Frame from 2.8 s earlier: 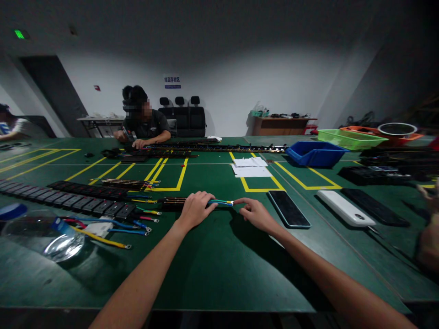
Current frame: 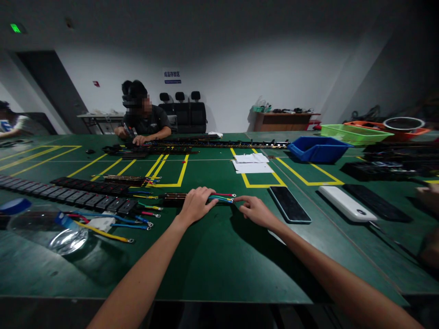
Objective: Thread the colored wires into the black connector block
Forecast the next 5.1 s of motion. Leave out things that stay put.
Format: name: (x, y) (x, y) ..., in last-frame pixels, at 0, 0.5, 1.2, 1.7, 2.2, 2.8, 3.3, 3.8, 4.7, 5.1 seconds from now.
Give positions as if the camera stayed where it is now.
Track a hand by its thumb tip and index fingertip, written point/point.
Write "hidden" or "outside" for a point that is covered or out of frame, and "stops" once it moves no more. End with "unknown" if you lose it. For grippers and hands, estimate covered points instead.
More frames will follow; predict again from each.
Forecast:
right hand: (242, 209)/(232, 202) (242, 204)/(234, 201) (242, 209)/(233, 202) (242, 202)/(235, 196) (241, 206)/(233, 203) (242, 204)/(234, 198) (242, 207)/(233, 201) (241, 210)/(232, 205) (241, 202)/(234, 197) (240, 203)/(232, 190)

